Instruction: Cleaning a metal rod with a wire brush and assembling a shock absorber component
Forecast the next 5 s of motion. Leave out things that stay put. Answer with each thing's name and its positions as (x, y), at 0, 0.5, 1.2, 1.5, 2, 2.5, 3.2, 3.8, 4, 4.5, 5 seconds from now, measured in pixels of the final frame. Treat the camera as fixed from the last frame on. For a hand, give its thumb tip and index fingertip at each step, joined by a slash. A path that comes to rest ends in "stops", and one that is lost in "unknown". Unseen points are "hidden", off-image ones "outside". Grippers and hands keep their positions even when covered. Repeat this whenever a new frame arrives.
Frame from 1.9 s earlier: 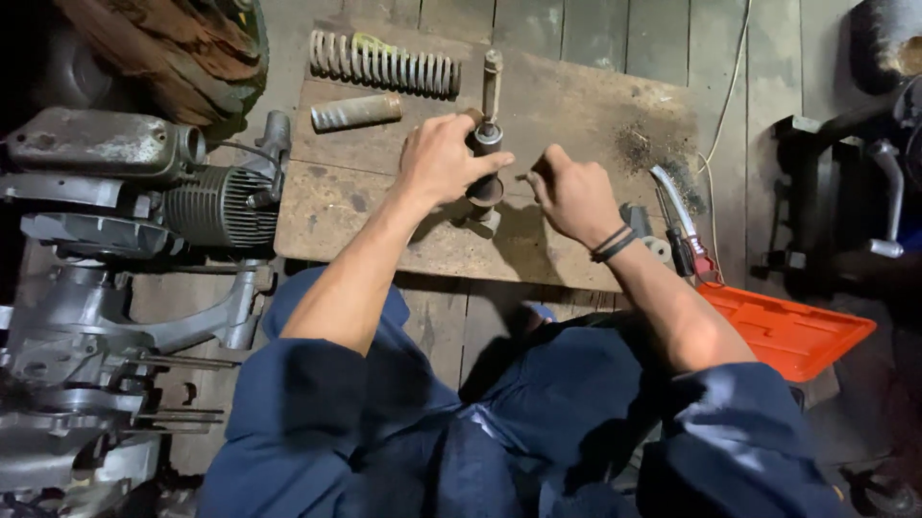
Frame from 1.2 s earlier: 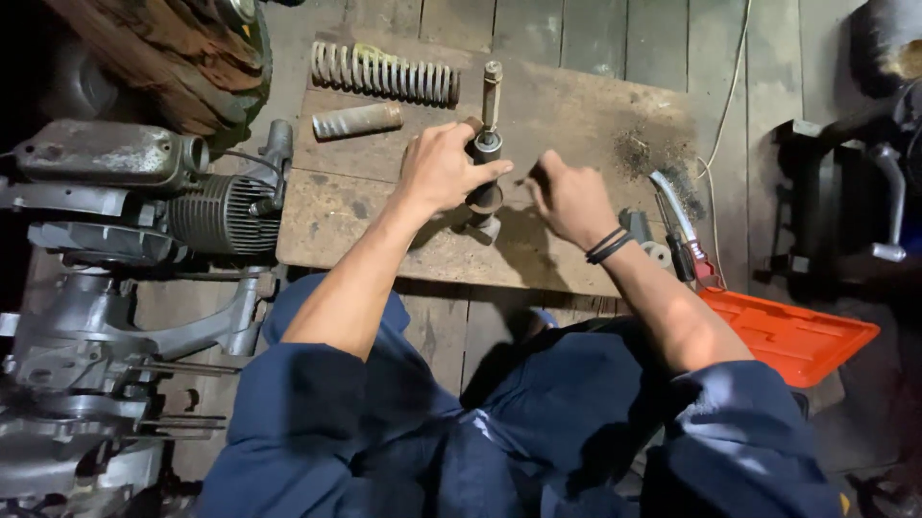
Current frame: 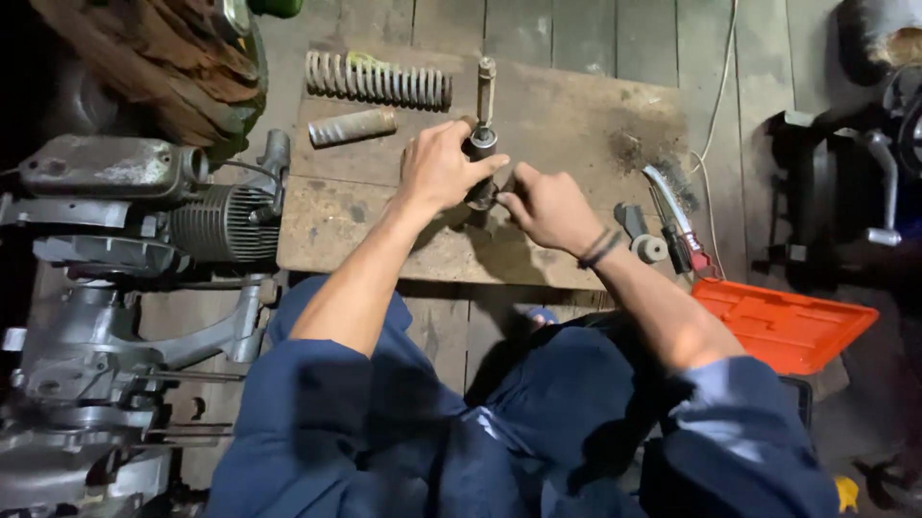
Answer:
shock absorber damper with rod: (483, 150) (489, 153) (516, 167) stops
small metal scraper blade: (497, 196) (530, 172) hidden hidden hidden (540, 193) hidden hidden hidden hidden (518, 203)
left hand: (503, 164)/(473, 149) (515, 171)/(483, 147) (539, 192)/(503, 157) (535, 191)/(520, 155) (534, 195)/(523, 155) (531, 194)/(520, 157) (531, 189)/(521, 156) stops
right hand: (505, 200)/(517, 190) (537, 174)/(556, 167) (524, 206)/(538, 199) (524, 203)/(536, 205) (533, 200)/(546, 196) (550, 192)/(555, 186) (524, 224)/(533, 222) (527, 215)/(534, 211) (533, 215)/(539, 211) (532, 212)/(534, 209) (528, 200)/(540, 208)

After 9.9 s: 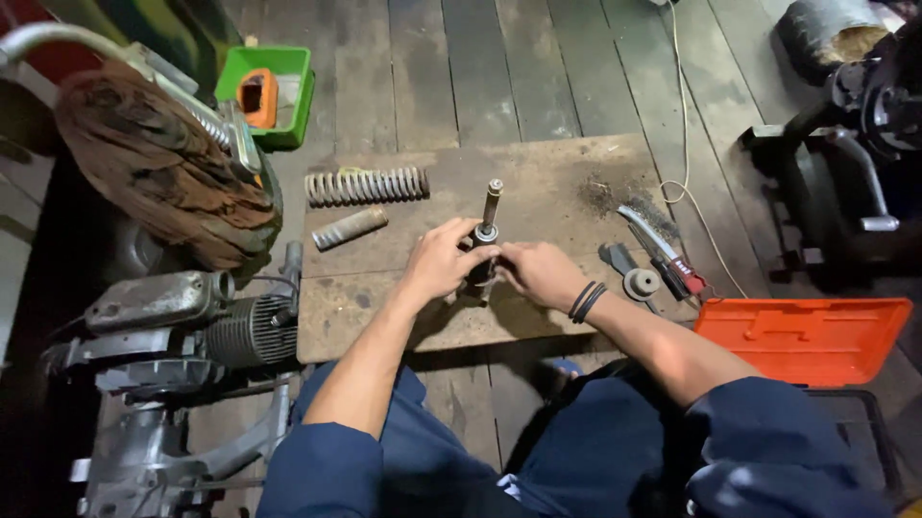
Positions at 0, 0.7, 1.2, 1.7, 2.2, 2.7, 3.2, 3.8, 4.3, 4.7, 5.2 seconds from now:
right hand: (502, 272)/(509, 264) (493, 278)/(502, 270) (508, 263)/(515, 262) (514, 267)/(517, 257) (515, 269)/(518, 259) (510, 260)/(515, 255) (505, 285)/(509, 280) (502, 284)/(504, 275) (510, 278)/(516, 271) (527, 252)/(539, 250) (501, 279)/(512, 272)

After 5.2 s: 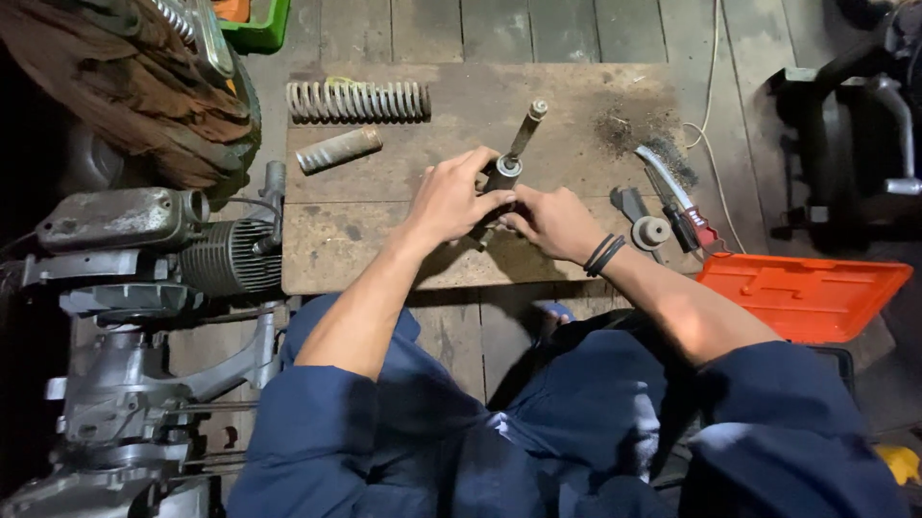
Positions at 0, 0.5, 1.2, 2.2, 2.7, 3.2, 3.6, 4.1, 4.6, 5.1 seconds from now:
shock absorber damper with rod: (504, 174) (504, 176) (499, 184) (502, 191) (500, 193) (499, 194) (503, 192) (504, 192) (512, 180) (510, 129)
small metal scraper blade: (521, 206) (514, 217) (515, 218) (514, 216) hidden hidden hidden hidden hidden (581, 222)
left hand: (511, 199)/(499, 162) (509, 199)/(497, 166) (505, 207)/(493, 172) (505, 217)/(509, 176) (503, 219)/(506, 177) (501, 219)/(504, 178) (505, 218)/(509, 177) (507, 219)/(509, 176) (518, 204)/(514, 168) (518, 115)/(499, 102)
right hand: (508, 219)/(520, 211) (519, 217)/(528, 211) (521, 210)/(531, 221) (512, 210)/(530, 213) (515, 207)/(528, 213) (515, 209)/(531, 210) (517, 209)/(536, 212) (517, 208)/(538, 213) (573, 200)/(581, 197) (577, 201)/(570, 168)

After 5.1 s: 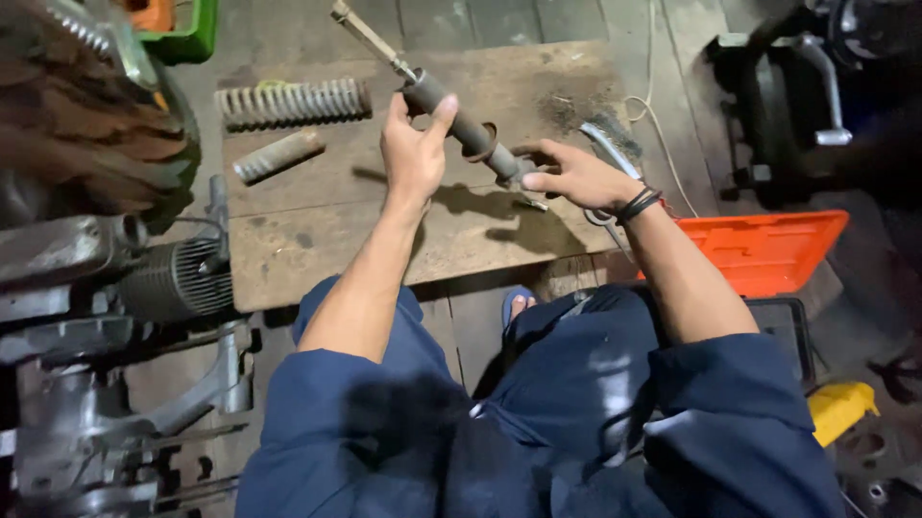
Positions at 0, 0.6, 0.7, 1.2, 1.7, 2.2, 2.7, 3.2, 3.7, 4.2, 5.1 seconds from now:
shock absorber damper with rod: (447, 115) (560, 103) (571, 101) (575, 93) (561, 88) (491, 30) (389, 97) (415, 97) (425, 96) (466, 18) (318, 129)
left hand: (450, 100)/(432, 88) (541, 76)/(536, 87) (543, 75)/(539, 92) (470, 82)/(463, 80) (466, 89)/(459, 93) (477, 93)/(460, 71) (375, 85)/(377, 96) (443, 101)/(414, 96) (453, 108)/(419, 103) (336, 94)/(366, 129) (355, 181)/(321, 164)
right hand: (522, 181)/(514, 149) (622, 129)/(649, 96) (640, 112)/(679, 73) (590, 68)/(627, 38) (575, 51)/(614, 23) (603, 36)/(607, 46) (503, 84)/(511, 63) (463, 171)/(483, 142) (454, 178)/(462, 150) (419, 118)/(421, 109) (342, 236)/(340, 189)

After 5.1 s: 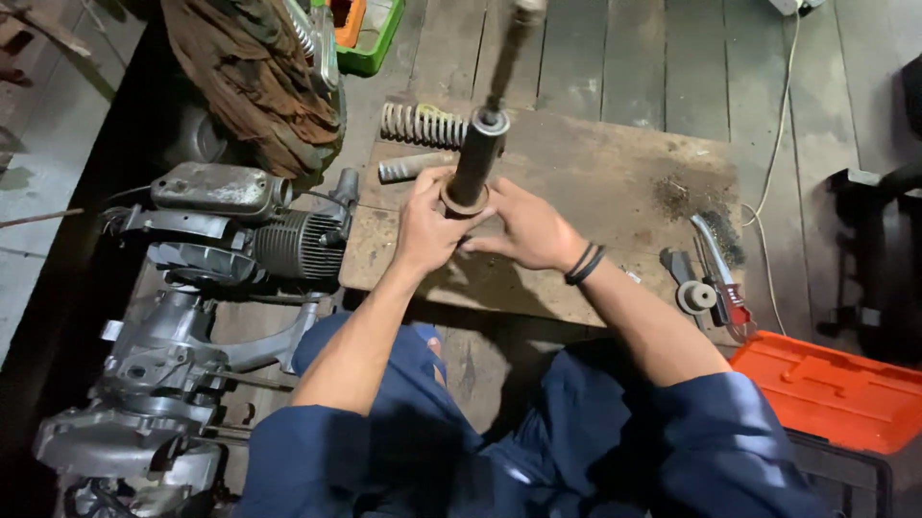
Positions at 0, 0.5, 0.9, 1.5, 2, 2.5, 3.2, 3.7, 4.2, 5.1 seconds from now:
shock absorber damper with rod: (478, 155) (476, 162) (466, 149) (470, 144) (476, 152) (476, 156) (496, 173) (463, 141) (494, 146) (530, 166)
small metal scraper blade: (631, 275) (631, 275) (624, 261) (613, 241) (600, 251) (605, 243) (603, 247) (590, 236) (580, 208) (541, 188)
left hand: (494, 205)/(468, 183) (476, 213)/(448, 192) (480, 210)/(457, 199) (482, 204)/(458, 192) (487, 210)/(462, 195) (480, 208)/(456, 192) (483, 220)/(462, 193) (482, 209)/(455, 186) (500, 212)/(477, 213) (520, 230)/(494, 227)
right hand: (465, 247)/(477, 208) (613, 227)/(620, 228) (624, 262)/(638, 261) (612, 245)/(618, 241) (618, 253)/(616, 241) (607, 250)/(611, 246) (616, 254)/(615, 249) (605, 240)/(605, 239) (584, 213)/(585, 213) (540, 201)/(547, 201)

